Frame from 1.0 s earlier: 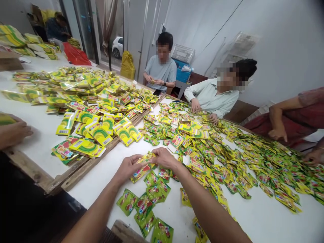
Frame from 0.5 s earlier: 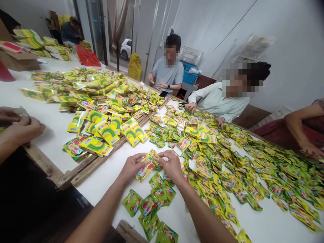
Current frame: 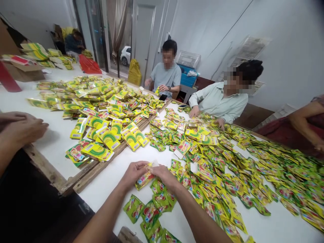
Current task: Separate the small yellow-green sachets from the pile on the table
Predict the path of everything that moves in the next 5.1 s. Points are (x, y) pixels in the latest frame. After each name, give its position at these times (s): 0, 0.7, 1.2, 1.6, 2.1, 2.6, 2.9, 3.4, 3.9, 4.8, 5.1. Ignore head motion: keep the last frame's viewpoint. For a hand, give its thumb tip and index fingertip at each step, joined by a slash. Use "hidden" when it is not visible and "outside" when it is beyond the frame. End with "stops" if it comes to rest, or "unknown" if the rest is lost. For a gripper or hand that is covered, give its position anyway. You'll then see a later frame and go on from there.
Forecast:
yellow snack box with red picture: hidden hidden (206, 168) (204, 169) (166, 170) (165, 168) (164, 168) (161, 173) stops
small yellow-green sachet: hidden hidden hidden hidden hidden (198, 160) (173, 151) (174, 164) hidden hidden hidden
small green sachet: hidden hidden hidden hidden hidden hidden hidden hidden (189, 157) (171, 162) (172, 162)
left hand: (152, 169)/(153, 165) (149, 140)/(146, 127) (124, 123)/(128, 120) (135, 121)/(131, 114) (172, 164)/(164, 165) (169, 168)/(162, 161) (169, 168)/(165, 162) (168, 165)/(164, 161) (167, 165)/(163, 161) (168, 167)/(169, 161) (167, 168)/(169, 161)
right hand: (151, 168)/(150, 177) (182, 183)/(180, 180) unknown

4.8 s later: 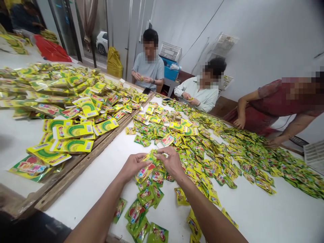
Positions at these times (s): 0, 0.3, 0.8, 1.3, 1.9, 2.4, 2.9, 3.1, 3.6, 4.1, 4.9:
yellow snack box with red picture: (145, 170) (146, 170) (144, 172) (151, 158) (149, 161) (110, 107) (95, 112) stops
yellow snack box with red picture: (167, 141) (167, 141) (167, 141) (167, 141) (167, 141) (167, 142) (154, 138) (134, 146) (137, 157) (143, 164) (142, 164)
small green sachet: hidden hidden hidden hidden hidden hidden hidden hidden (159, 147) (155, 156) (151, 159)
left hand: (153, 163)/(154, 156) (152, 164)/(154, 156) (151, 160)/(153, 157) (150, 159)/(151, 152) (148, 158)/(149, 154) (110, 108)/(92, 99) (142, 149)/(139, 142) (139, 147)/(135, 142) (141, 154)/(139, 150) (148, 161)/(148, 157) (146, 160)/(144, 157)
right hand: (157, 154)/(158, 153) (156, 157)/(158, 156) (146, 165)/(146, 165) (155, 154)/(158, 144) (154, 159)/(156, 154) (168, 149)/(165, 136) (152, 137)/(154, 139) (146, 142)/(143, 139) (156, 147)/(155, 142) (152, 159)/(162, 158) (162, 175)/(162, 167)

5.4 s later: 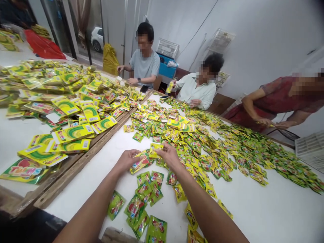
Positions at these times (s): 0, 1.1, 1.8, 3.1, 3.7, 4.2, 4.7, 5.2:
small green sachet: (116, 205) (116, 205) (116, 205) (116, 205) (116, 205) (116, 205) (116, 205) (130, 190)
small yellow sachet: (156, 150) (151, 157) hidden hidden hidden hidden hidden hidden
left hand: (145, 157)/(144, 155) (148, 160)/(148, 157) (147, 161)/(147, 156) (145, 156)/(147, 152) (146, 153)/(148, 149) (144, 155)/(141, 153) unknown
right hand: (155, 150)/(158, 151) (151, 158)/(150, 157) (152, 159)/(156, 155) (151, 160)/(155, 155) (143, 158)/(146, 155) (147, 149)/(148, 142) (175, 146)/(172, 144) (186, 168)/(183, 162)

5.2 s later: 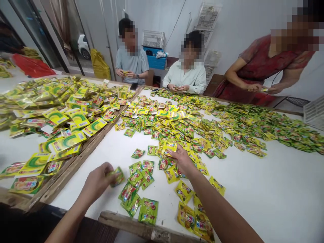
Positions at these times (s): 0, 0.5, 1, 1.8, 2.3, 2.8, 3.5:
yellow snack box with red picture: hidden hidden hidden hidden (178, 140) (184, 168) (182, 169)
small green sachet: (116, 177) (173, 158) hidden hidden hidden hidden hidden
small yellow sachet: (169, 148) (187, 159) (191, 159) (197, 156) (205, 153) (195, 159) (189, 157)
left hand: (120, 173)/(114, 173) (173, 154)/(165, 155) (189, 157)/(178, 159) (165, 120)/(167, 109) (181, 143)/(177, 141) (189, 174)/(187, 168) (186, 165)/(183, 159)
right hand: (168, 150)/(168, 147) (186, 157)/(187, 155) (189, 157)/(189, 158) (196, 153)/(192, 151) (202, 151)/(200, 155) (192, 161)/(198, 166) (187, 158)/(189, 158)

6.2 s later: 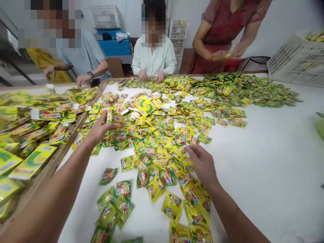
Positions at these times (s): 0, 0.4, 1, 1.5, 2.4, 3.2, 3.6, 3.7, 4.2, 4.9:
yellow snack box with red picture: (114, 119) (149, 162) (153, 179) (157, 184) (142, 181) (149, 190) (154, 184) (151, 185) (152, 188) (19, 146)
left hand: (117, 124)/(115, 111) (146, 173)/(142, 148) (153, 182)/(143, 177) (158, 183)/(151, 180) (143, 175)/(138, 170) (152, 183)/(149, 177) (156, 180)/(152, 172) (153, 178)/(150, 171) (154, 181)/(152, 175) (55, 144)/(37, 141)
right hand: (187, 147)/(185, 148) (173, 159)/(170, 152) (173, 165)/(174, 161) (171, 160)/(174, 160) (166, 188)/(171, 184) (162, 176)/(170, 176) (164, 170)/(166, 165) (163, 172)/(165, 171) (159, 175)/(162, 166) (169, 164)/(170, 157)

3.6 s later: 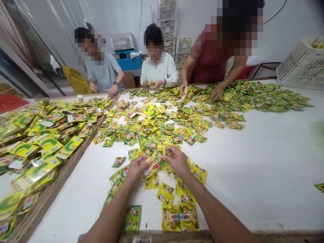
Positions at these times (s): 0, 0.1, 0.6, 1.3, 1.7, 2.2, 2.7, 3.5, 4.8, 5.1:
yellow snack box with red picture: (151, 166) (149, 166) (149, 168) (70, 130) hidden hidden hidden hidden hidden hidden
small yellow-green sachets: hidden hidden hidden hidden hidden (158, 152) (167, 153) (167, 150) (177, 146) (176, 146)
left hand: (152, 162)/(151, 158) (151, 160)/(150, 158) (151, 162)/(151, 160) (88, 131)/(78, 129) (137, 134)/(141, 128) (155, 150)/(154, 152) (155, 147)/(151, 144) (167, 151)/(163, 144) (156, 149)/(153, 141) (155, 156)/(149, 154)
right hand: (159, 156)/(162, 154) (158, 157)/(161, 158) (156, 159)/(158, 154) (163, 150)/(166, 148) (164, 151)/(165, 150) (162, 152)/(163, 146) (169, 147)/(171, 150) (167, 147)/(170, 154) (175, 144)/(177, 147) (173, 144)/(181, 150)

